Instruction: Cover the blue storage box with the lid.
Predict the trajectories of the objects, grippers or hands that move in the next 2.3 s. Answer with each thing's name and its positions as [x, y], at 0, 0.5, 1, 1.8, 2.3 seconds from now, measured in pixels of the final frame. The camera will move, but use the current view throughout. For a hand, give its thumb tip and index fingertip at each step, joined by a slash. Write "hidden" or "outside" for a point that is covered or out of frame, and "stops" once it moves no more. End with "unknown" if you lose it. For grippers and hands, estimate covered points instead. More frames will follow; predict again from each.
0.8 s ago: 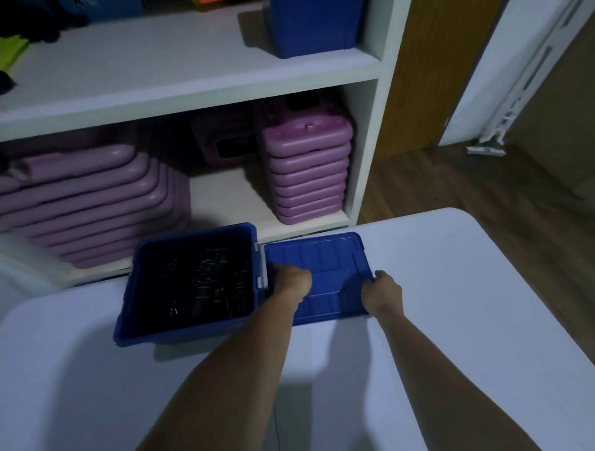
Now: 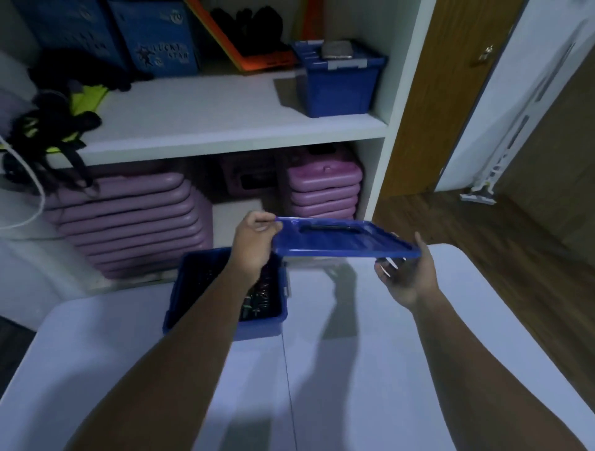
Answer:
blue plastic lid with handle: [339, 238] [228, 282] [231, 285] stops
left hand: [278, 226]/[275, 222] [170, 283]/[171, 282] [180, 285]/[174, 275] [166, 282]/[170, 289] [180, 288]/[179, 298]
right hand: [409, 234]/[389, 238] [283, 282]/[284, 285] [278, 283]/[295, 285] [283, 279]/[282, 281] [275, 282]/[275, 288]

